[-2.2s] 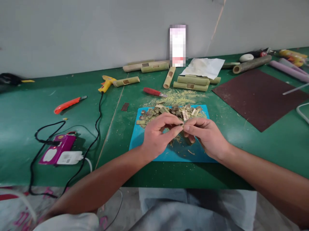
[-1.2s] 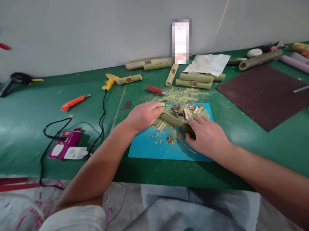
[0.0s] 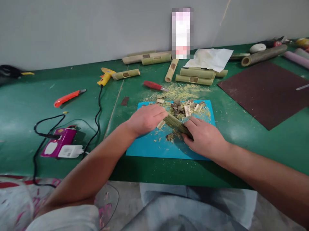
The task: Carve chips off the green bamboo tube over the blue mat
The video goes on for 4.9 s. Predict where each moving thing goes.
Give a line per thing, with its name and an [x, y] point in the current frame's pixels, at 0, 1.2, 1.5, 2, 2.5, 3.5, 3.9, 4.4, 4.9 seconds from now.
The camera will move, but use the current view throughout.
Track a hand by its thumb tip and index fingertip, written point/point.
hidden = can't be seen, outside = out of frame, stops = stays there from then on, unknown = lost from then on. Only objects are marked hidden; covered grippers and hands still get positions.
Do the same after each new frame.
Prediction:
left hand: [163, 116]/[166, 116] [161, 106]/[162, 109] [163, 108]/[163, 112] [163, 109]/[162, 114] [164, 110]/[163, 115] [165, 109]/[163, 114] [165, 110]/[164, 116] [169, 113]/[169, 118] [171, 115]/[171, 120]

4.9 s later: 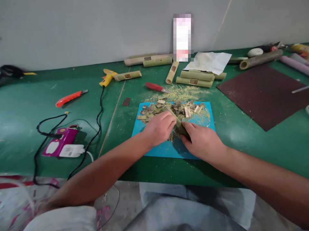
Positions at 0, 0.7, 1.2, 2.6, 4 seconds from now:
left hand: [172, 115]/[171, 120] [174, 117]/[173, 121] [176, 116]/[175, 120] [165, 105]/[165, 107] [170, 105]/[169, 109]

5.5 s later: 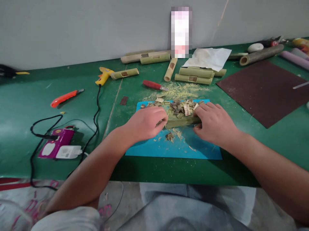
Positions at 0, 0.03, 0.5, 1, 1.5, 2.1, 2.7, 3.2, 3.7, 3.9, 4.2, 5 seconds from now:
small folded sandpaper piece: [160, 123] [160, 123] [159, 120] [162, 121] [167, 120] [164, 118] [162, 117] [157, 114] [160, 120] [158, 119] [159, 120] [157, 116]
right hand: [199, 124]/[196, 120] [200, 123]/[197, 121] [184, 128]/[186, 123] stops

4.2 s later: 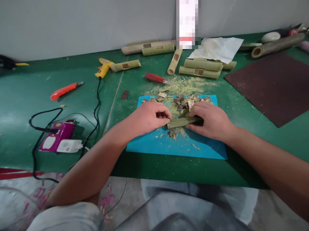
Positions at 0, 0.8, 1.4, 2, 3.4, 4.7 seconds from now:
small folded sandpaper piece: [161, 116] [160, 112] [161, 113] [159, 113] [162, 114] [156, 104]
left hand: [168, 120]/[170, 122] [168, 116]/[168, 117] [170, 119]/[168, 119] [169, 120]/[166, 121] [170, 121]/[167, 122] [168, 113]/[164, 115]

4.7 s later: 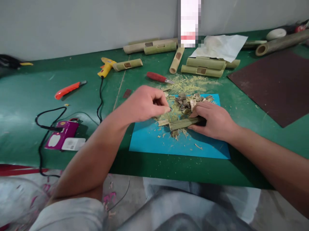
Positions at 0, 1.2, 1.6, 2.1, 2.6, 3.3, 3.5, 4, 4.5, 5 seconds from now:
green bamboo tube: [190, 121] [190, 121] [190, 121] [191, 121] [190, 121] [191, 121] [191, 121] [193, 119] [195, 118] [204, 119]
small folded sandpaper piece: [158, 103] [168, 114] [172, 115] [172, 115] [172, 114] [174, 114] [170, 116] [163, 105] [166, 111] [164, 111]
left hand: [170, 112]/[167, 114] [169, 121]/[170, 124] [170, 120]/[172, 123] [171, 123]/[172, 124] [171, 122]/[173, 123] [172, 121]/[174, 123] [170, 123]/[173, 125] [174, 110]/[172, 111] [175, 113]/[175, 113] [173, 114]/[175, 113]
right hand: [190, 126]/[194, 120] [189, 125]/[195, 121] [189, 126]/[194, 120] [189, 125]/[195, 121] [189, 126]/[195, 120] [189, 126]/[195, 120] [189, 126]/[194, 120] [192, 123]/[192, 118] [197, 122]/[191, 117] [186, 125]/[186, 120]

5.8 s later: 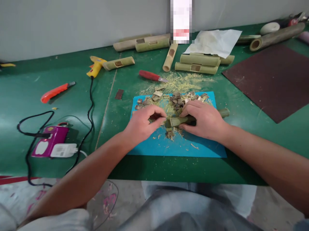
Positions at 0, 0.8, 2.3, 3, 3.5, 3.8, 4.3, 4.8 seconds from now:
small folded sandpaper piece: [155, 117] [161, 128] hidden hidden hidden [159, 121] stops
left hand: [164, 118]/[165, 118] [171, 123]/[173, 125] [170, 123]/[172, 123] [171, 125]/[173, 126] [170, 121]/[172, 120] [169, 117]/[171, 117] [170, 119]/[171, 119] [170, 121]/[173, 121]

